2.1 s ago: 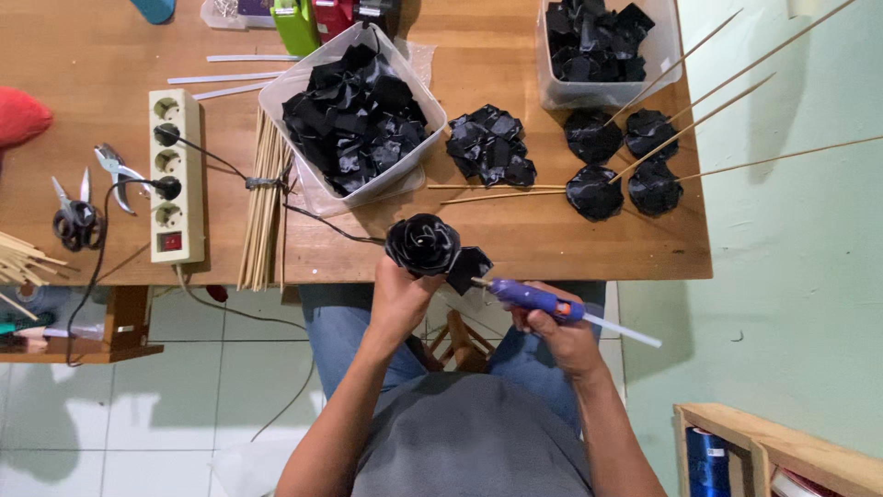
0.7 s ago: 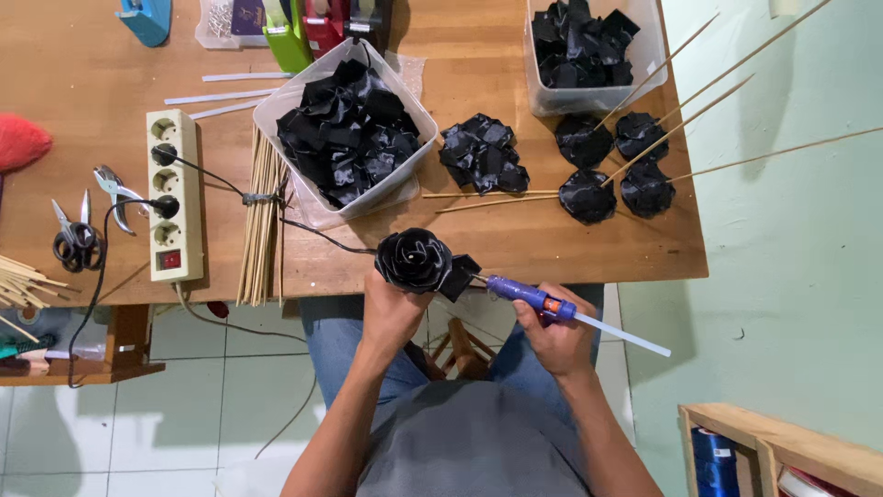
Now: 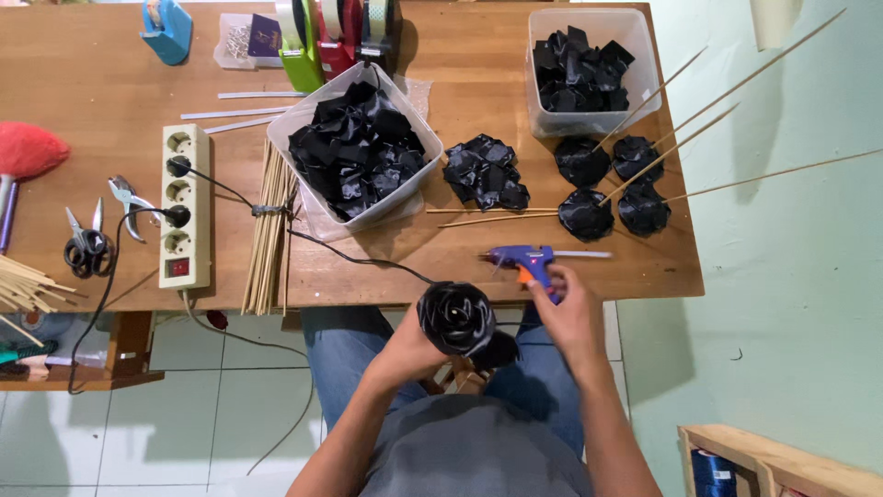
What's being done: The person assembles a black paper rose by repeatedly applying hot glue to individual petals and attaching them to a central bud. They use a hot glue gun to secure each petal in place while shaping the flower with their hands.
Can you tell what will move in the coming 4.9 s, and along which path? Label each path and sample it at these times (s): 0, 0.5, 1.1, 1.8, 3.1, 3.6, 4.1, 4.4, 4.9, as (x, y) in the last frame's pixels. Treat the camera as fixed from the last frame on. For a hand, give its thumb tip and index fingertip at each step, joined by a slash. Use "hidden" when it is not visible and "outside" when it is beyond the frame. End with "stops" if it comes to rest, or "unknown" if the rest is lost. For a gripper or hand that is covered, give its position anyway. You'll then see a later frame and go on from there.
black rose on a wooden stick: (457, 318) (506, 334) (555, 346) (515, 346) (506, 346) (495, 353) (484, 362) (494, 353) (430, 343)
black petal: (497, 352) (514, 401) (465, 303) (491, 320) hidden hidden hidden hidden hidden
left hand: (470, 321)/(461, 304) (504, 380)/(514, 353) (449, 290)/(449, 295) (489, 311)/(480, 318) (482, 346)/(489, 326) (469, 339)/(475, 339) (498, 340)/(505, 337) (461, 305)/(506, 302) (441, 367)/(424, 305)
right hand: (532, 283)/(550, 271) (485, 378)/(474, 334) (544, 368)/(550, 353) (512, 352)/(515, 344) (507, 352)/(509, 342) (492, 357)/(497, 339) (488, 361)/(489, 352) (492, 354)/(500, 329) (465, 332)/(443, 316)

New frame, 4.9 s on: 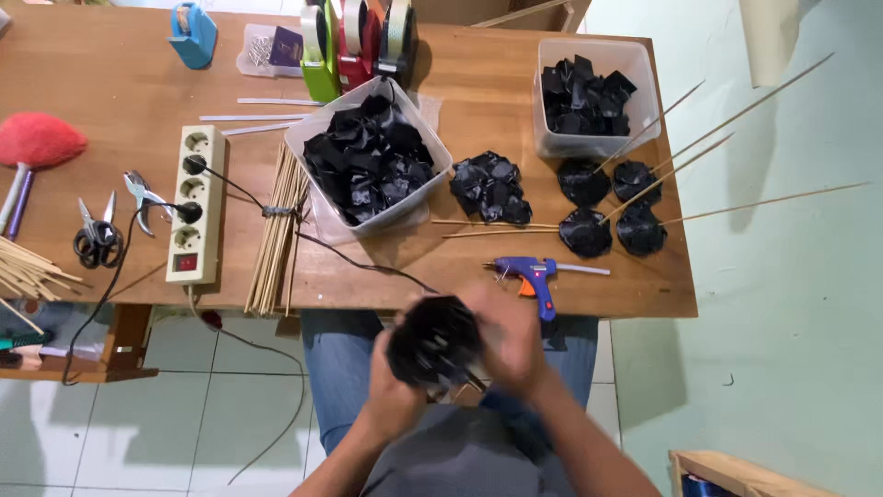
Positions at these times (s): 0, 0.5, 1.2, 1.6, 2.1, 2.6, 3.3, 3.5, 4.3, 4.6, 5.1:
black rose on a wooden stick: (435, 342) (359, 303) (448, 243) (428, 243) (425, 244) (430, 245) (421, 243) (420, 244) (433, 249) (434, 250) (453, 267)
blue hot glue gun: (530, 273) (530, 273) (530, 273) (529, 265) (537, 307) (511, 318) (525, 323) (533, 316) (522, 327) (510, 335) (536, 279)
black petal: hidden hidden (486, 291) (472, 291) (466, 294) (469, 296) (464, 293) (462, 294) (470, 298) (471, 299) (483, 324)
left hand: (444, 366)/(430, 305) (374, 320)/(397, 338) (474, 280)/(476, 274) (461, 279)/(463, 276) (459, 282)/(459, 279) (460, 286)/(460, 283) (454, 282)/(455, 280) (455, 283)/(455, 282) (460, 288)/(462, 286) (463, 290)/(463, 287) (474, 316)/(474, 316)
right hand: (471, 330)/(449, 315) (477, 221)/(486, 208) (527, 277)/(516, 278) (535, 298)/(545, 282) (529, 326)/(520, 331) (501, 330)/(510, 346) (516, 333)/(526, 355) (524, 325)/(533, 347) (509, 332)/(518, 349) (496, 342)/(508, 350) (541, 285)/(528, 308)

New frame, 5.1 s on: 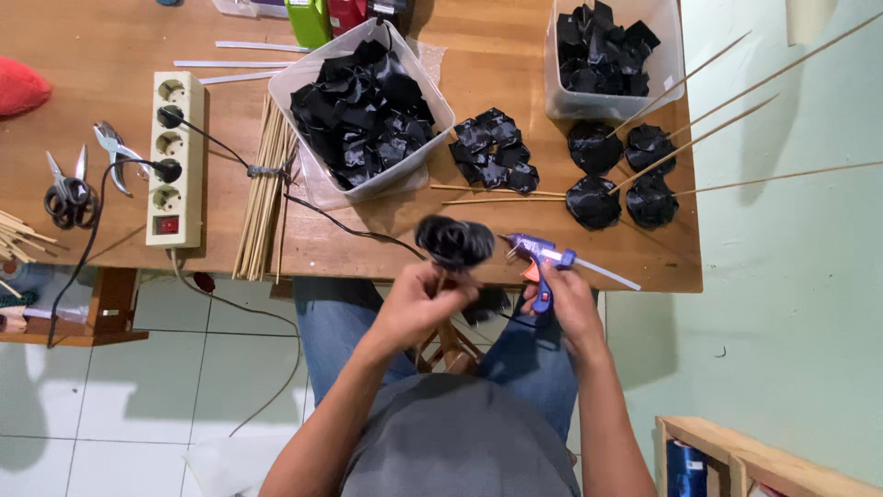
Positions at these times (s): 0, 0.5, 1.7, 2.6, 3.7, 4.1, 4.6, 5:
black rose on a wooden stick: (454, 242) (523, 326) (520, 338) (495, 324) (482, 335) (467, 347) (468, 313) (396, 272)
black petal: (484, 304) (524, 390) (451, 295) (469, 304) hidden hidden hidden hidden
left hand: (475, 294)/(475, 294) (524, 371)/(477, 357) (434, 282)/(438, 278) (452, 298)/(467, 293) (457, 326)/(455, 330) (477, 324)/(473, 331) (461, 336)/(457, 339) (410, 294)/(419, 275)
right hand: (545, 261)/(531, 285) (526, 329)/(508, 302) (504, 335)/(495, 332) (493, 325)/(492, 347) (487, 342)/(492, 336) (479, 349)/(471, 334) (461, 337)/(483, 344) (485, 185)/(482, 164)

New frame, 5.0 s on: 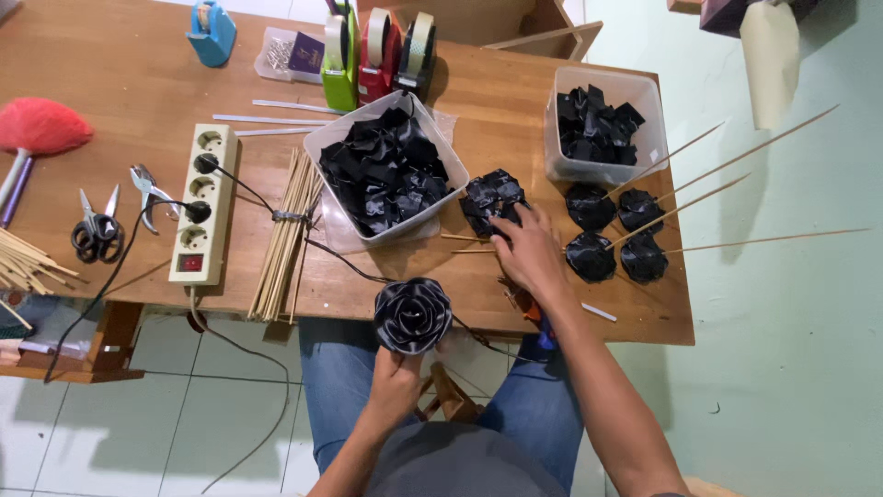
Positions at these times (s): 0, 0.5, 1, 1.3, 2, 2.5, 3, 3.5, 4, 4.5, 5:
black rose on a wooden stick: (413, 315) (412, 315) (445, 277) (415, 274) (430, 278) (429, 281) (431, 283) (460, 303) (482, 345) (514, 386) (727, 326)
blue hot glue gun: (538, 318) (538, 318) (538, 318) (541, 295) (535, 345) (534, 349) (550, 342) (558, 332) (541, 297) stops
black petal: hidden (537, 211) (491, 309) (469, 303) (477, 311) (475, 312) (477, 315) (489, 336) (515, 383) (531, 432) (483, 392)
left hand: (425, 336)/(435, 318) (450, 329)/(444, 309) (478, 300)/(477, 302) (454, 295)/(455, 289) (460, 300)/(444, 325) (459, 301)/(437, 334) (462, 301)/(444, 329) (470, 318)/(451, 344) (495, 354)/(473, 361) (517, 406)/(506, 402) (483, 376)/(481, 383)
right hand: (495, 237)/(492, 218) (556, 215)/(553, 205) (514, 311)/(520, 293) (537, 325)/(554, 311) (512, 352)/(515, 357) (514, 355)/(525, 369) (531, 343)/(544, 365) (544, 336)/(554, 357) (551, 317)/(553, 306) (506, 403)/(484, 362) (671, 337)/(662, 326)

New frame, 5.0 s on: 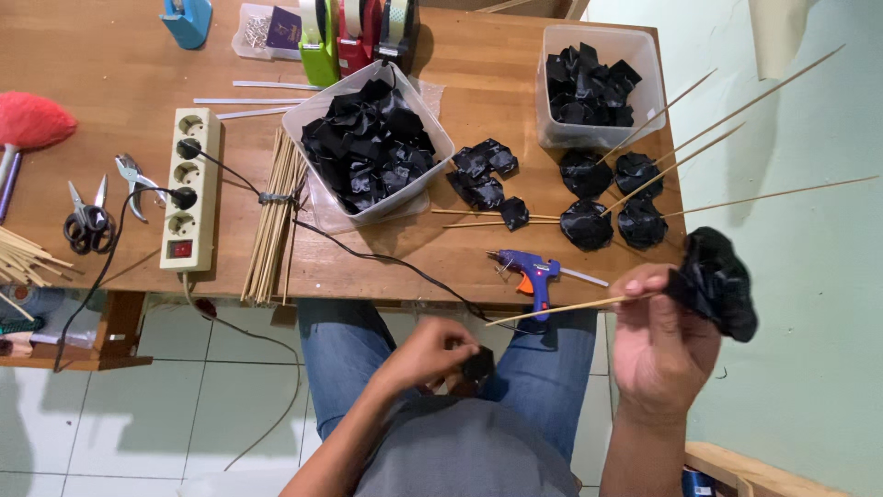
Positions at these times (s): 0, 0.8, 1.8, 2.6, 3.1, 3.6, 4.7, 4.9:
black rose on a wooden stick: (715, 283) (514, 338) (501, 338) (495, 334) (496, 332) (496, 327) (489, 334) (490, 333)
black petal: (476, 364) (457, 304) (459, 313) (468, 312) hidden hidden hidden hidden
left hand: (475, 348)/(474, 355) (437, 293)/(442, 292) (447, 302)/(446, 304) (458, 314)/(461, 315) (458, 319)/(463, 318) (467, 334)/(481, 287) (464, 330)/(461, 340) (465, 332)/(463, 341)
right hand: (657, 298)/(648, 288) (514, 336)/(507, 331) (510, 347)/(507, 347) (496, 342)/(495, 347) (500, 341)/(495, 343) (501, 338)/(496, 336) (491, 342)/(492, 324) (485, 339)/(493, 320)

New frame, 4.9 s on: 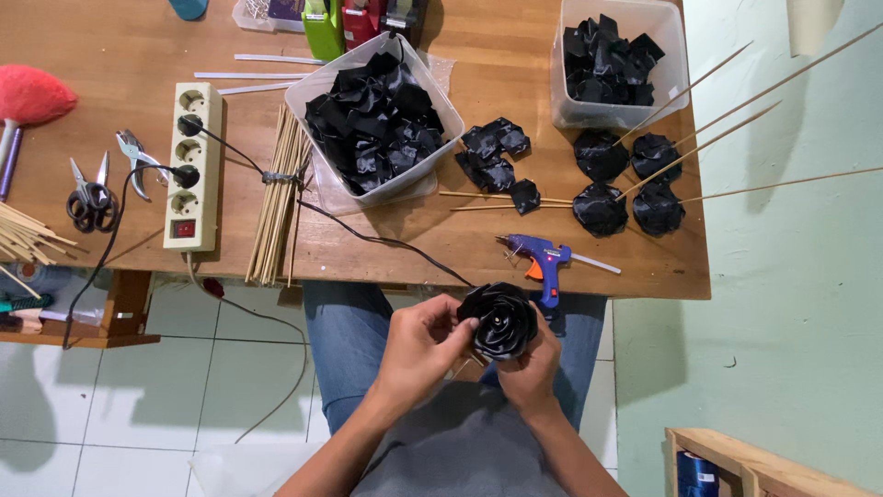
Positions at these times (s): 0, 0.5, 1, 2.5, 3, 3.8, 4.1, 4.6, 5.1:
black rose on a wooden stick: (498, 322) (484, 330) (494, 320) (441, 239) (429, 238) (417, 232) (428, 235) stops
blue hot glue gun: (542, 254) (542, 254) (542, 254) hidden (543, 255) (559, 288) (530, 307) (530, 309) (542, 304)
black petal: hidden hidden hidden (507, 236) (472, 266) (466, 266) (473, 267) stops
left hand: (473, 320)/(471, 330) (480, 297)/(476, 306) (447, 274)/(461, 291) (475, 270)/(473, 260) (457, 248)/(458, 267) (449, 260)/(445, 255) (452, 269)/(448, 265) (452, 273)/(447, 282) (450, 273)/(446, 279)
right hand: (493, 327)/(502, 308) (480, 334)/(482, 328) (499, 335)/(502, 336) (519, 244)/(528, 231) (535, 272)/(551, 273) (552, 295)/(537, 292) (509, 314)/(517, 310) (514, 310)/(525, 318) (528, 306)/(538, 320)

